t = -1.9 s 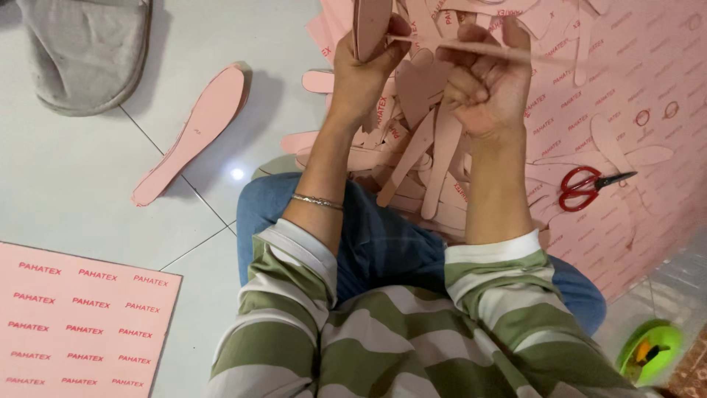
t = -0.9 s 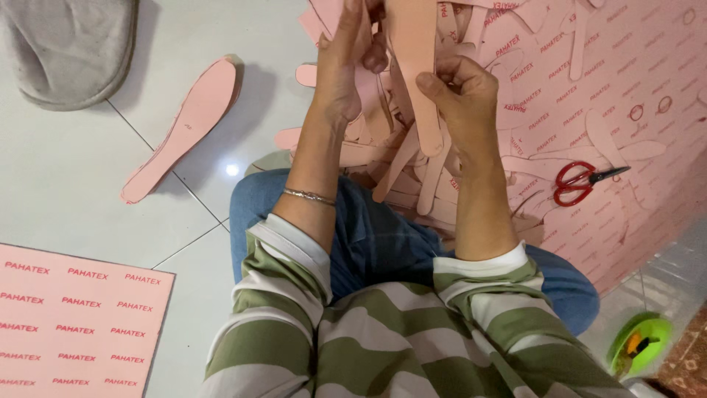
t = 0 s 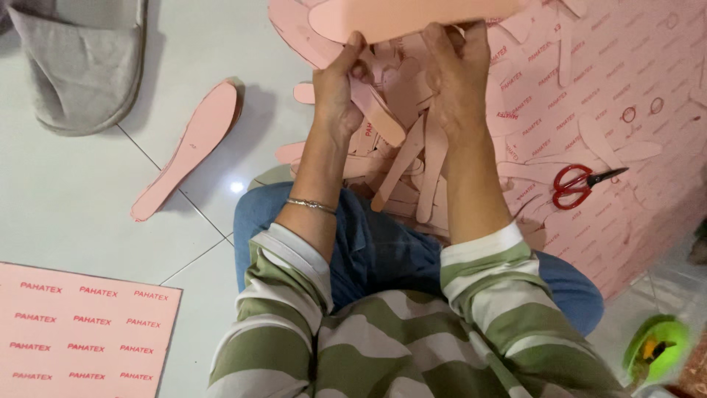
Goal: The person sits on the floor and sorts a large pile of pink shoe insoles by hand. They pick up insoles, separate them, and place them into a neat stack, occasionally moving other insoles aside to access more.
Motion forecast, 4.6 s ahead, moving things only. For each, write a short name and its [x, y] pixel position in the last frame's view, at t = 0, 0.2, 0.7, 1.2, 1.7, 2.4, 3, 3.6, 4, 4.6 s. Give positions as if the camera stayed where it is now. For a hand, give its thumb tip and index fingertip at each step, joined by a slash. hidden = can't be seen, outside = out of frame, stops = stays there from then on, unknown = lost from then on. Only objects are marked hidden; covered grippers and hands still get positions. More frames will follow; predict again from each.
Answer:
stack of pink insoles: [337, 64] [336, 70] [314, 63] [313, 62] [300, 63] [302, 63] [296, 60] [331, 49] [349, 47] [265, 53]
pink insole: [425, 13] [410, 11] [429, 19] [420, 21] [390, 111] stops
printed pink insole: hidden hidden hidden hidden hidden hidden hidden [442, 5] [446, 53] [441, 108]
left hand: [354, 36]/[359, 42] [343, 29]/[347, 43] [298, 26]/[326, 24] [301, 27]/[326, 23] [291, 33]/[313, 26] [297, 33]/[315, 26] [293, 30]/[316, 20] [334, 28]/[352, 34] [383, 40]/[385, 52] [293, 32]/[275, 24]
right hand: [434, 27]/[442, 13] outside outside [408, 3]/outside [375, 5]/outside outside unknown

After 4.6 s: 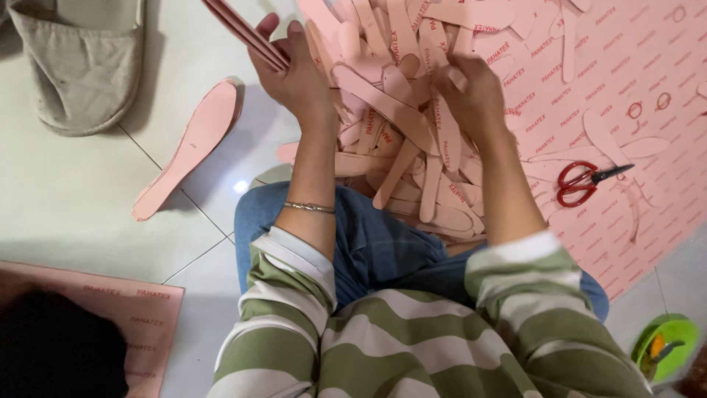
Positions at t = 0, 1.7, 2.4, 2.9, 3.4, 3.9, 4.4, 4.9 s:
stack of pink insoles: [265, 50] [281, 50] [284, 57] [333, 45] [382, 71] [351, 62] [344, 60] [278, 51]
printed pink insole: [444, 105] [418, 89] hidden hidden hidden hidden hidden hidden
pink insole: hidden hidden [428, 113] [460, 76] [459, 86] [434, 72] stops
pink insole: hidden hidden [445, 91] [469, 68] [451, 83] [467, 80] [451, 80] [438, 75]
left hand: [294, 28]/[275, 20] [308, 29]/[288, 21] [309, 33]/[289, 23] [367, 47]/[361, 37] [415, 93]/[407, 72] [381, 73]/[373, 49] [375, 69]/[365, 46] [307, 37]/[286, 21]
right hand: [440, 76]/[453, 56] [508, 60]/[506, 28] [447, 147]/[452, 129] [461, 143]/[456, 132] [444, 141]/[439, 124] [479, 128]/[469, 109] [475, 125]/[467, 106] [392, 181]/[382, 164]

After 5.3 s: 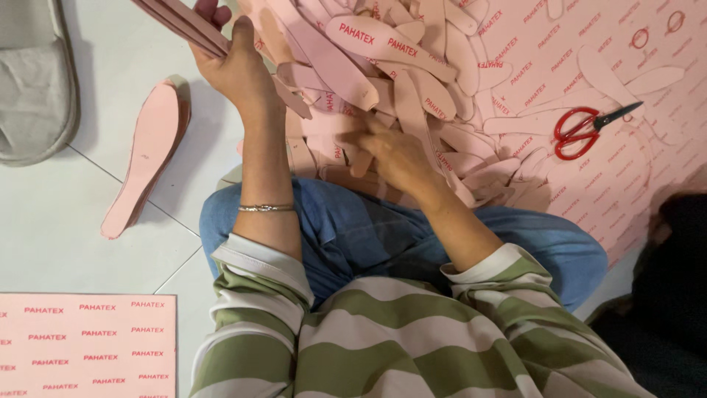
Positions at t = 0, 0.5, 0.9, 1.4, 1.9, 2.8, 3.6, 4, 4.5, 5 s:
stack of pink insoles: [213, 42] [214, 42] [217, 41] [217, 41] [236, 36] [308, 41] [292, 45] [245, 41] [246, 46] [225, 44]
handful of pink insoles: hidden [359, 117] [365, 118] [474, 75] [426, 59] hidden hidden hidden hidden hidden
pink insole: hidden hidden hidden hidden hidden [392, 58] [392, 45] [404, 31] stops
handful of pink insoles: hidden hidden hidden hidden hidden hidden hidden hidden [372, 107] [402, 98]
left hand: [243, 24]/[210, 0] [247, 25]/outside [246, 23]/outside [242, 14]/[238, 21] [262, 16]/[257, 15] [343, 39]/[334, 22] [324, 28]/[316, 33] [268, 15]/[266, 26] [267, 15]/[260, 10] [247, 15]/outside
right hand: [381, 151]/[348, 135] [370, 170]/[343, 126] [372, 151]/[373, 105] [505, 85]/[510, 67] [492, 78]/[506, 52] [404, 104]/[397, 93] [431, 83]/[427, 77] [418, 104]/[425, 86] [366, 142]/[370, 97] [396, 114]/[390, 92]

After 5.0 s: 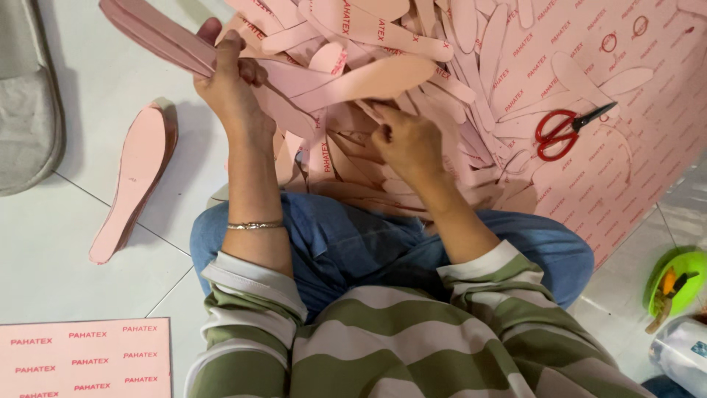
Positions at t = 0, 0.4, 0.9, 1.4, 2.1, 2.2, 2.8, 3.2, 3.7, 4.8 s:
stack of pink insoles: [210, 66] [199, 61] [334, 60] [308, 54] [310, 50] [311, 50] [351, 70] [266, 47] [254, 49] [249, 54]
handful of pink insoles: [387, 111] [430, 79] [422, 81] hidden hidden hidden hidden hidden hidden hidden
large pink printed sheet: [585, 77] [585, 77] [601, 85] [651, 119] outside outside hidden hidden hidden hidden
handful of pink insoles: hidden hidden hidden [423, 192] [423, 192] [423, 192] [423, 192] [414, 193] [404, 194] [411, 156]
left hand: [230, 38]/[217, 23] [220, 35]/[213, 16] [362, 95]/[355, 75] [342, 73]/[332, 55] [344, 73]/[336, 53] [346, 74]/[338, 56] [376, 104]/[358, 79] [312, 43]/[280, 25] [293, 39]/[270, 25] [283, 36]/[264, 24]
right hand: [382, 126]/[375, 105] [455, 107]/[450, 86] [445, 79]/[454, 80] [493, 101]/[526, 81] [618, 88]/[654, 60] [635, 96]/[671, 71] [470, 200]/[478, 147] [428, 216]/[433, 160] [413, 213]/[425, 178] [432, 178]/[435, 153]

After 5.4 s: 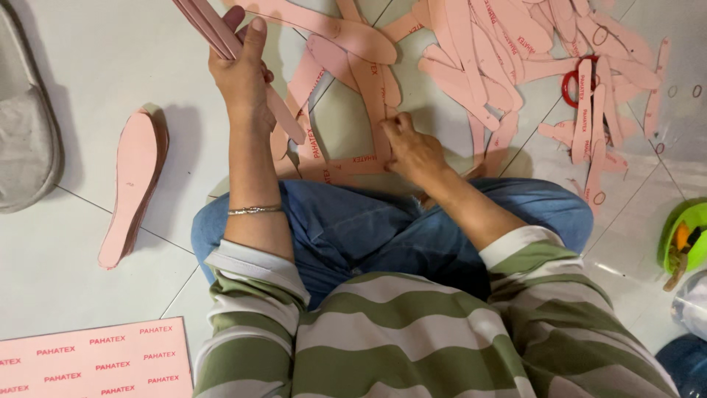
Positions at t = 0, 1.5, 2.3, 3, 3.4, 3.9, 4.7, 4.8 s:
stack of pink insoles: [228, 46] [227, 43] [200, 51] [202, 56] [208, 54] [283, 53] [290, 47] [280, 44]
printed pink insole: [348, 168] [348, 168] [397, 78] [352, 118] stops
handful of pink insoles: hidden hidden hidden [510, 127] [505, 118] [516, 50] hidden hidden
left hand: [259, 21]/[243, 14] [258, 18]/[243, 11] [221, 20]/[212, 16] [217, 24]/[214, 30] [223, 22]/[219, 27] [309, 45]/[310, 33] [331, 49]/[321, 32] [319, 44]/[308, 24]
right hand: [390, 165]/[387, 124] [458, 117]/[454, 100] [395, 131]/[402, 106] [361, 162]/[348, 156] [491, 122]/[510, 124] [519, 80]/[534, 76] [445, 52]/[440, 56] [448, 50]/[445, 53]

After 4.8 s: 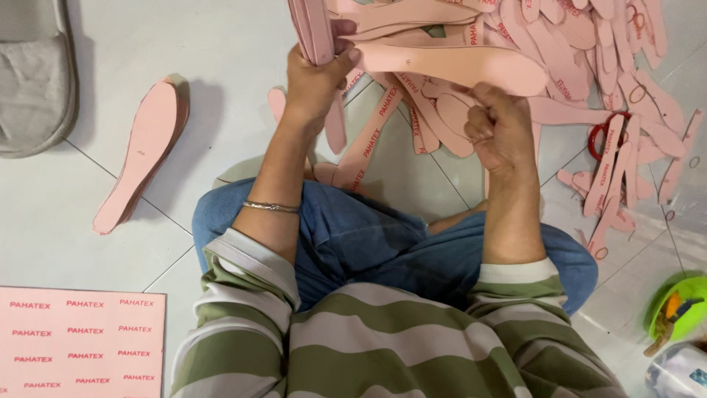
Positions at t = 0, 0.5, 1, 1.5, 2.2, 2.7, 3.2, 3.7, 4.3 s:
stack of pink insoles: [318, 44] [313, 49] [325, 44] [335, 51] [314, 60] [331, 59] [350, 53] [336, 51] [356, 61]
pink insole: [453, 63] [388, 71] [380, 70] [381, 69] [348, 85] [374, 74] [395, 91] [376, 92] [370, 82]
pink insole: hidden hidden hidden hidden [494, 112] [554, 62] [451, 79] [406, 70] [393, 92]
left hand: [357, 52]/[350, 29] [328, 19]/[331, 21] [342, 35]/[362, 36] [357, 40]/[376, 28] [324, 35]/[339, 31] [343, 35]/[364, 19] [367, 46]/[382, 24] [360, 41]/[367, 29] [385, 66]/[389, 64]
right hand: [485, 84]/[482, 86] [431, 117]/[442, 118] [400, 150]/[401, 140] [388, 152]/[388, 143] [477, 143]/[502, 117] [533, 79]/[560, 57] [473, 84]/[453, 100] [407, 110]/[404, 126] [399, 117]/[405, 91]

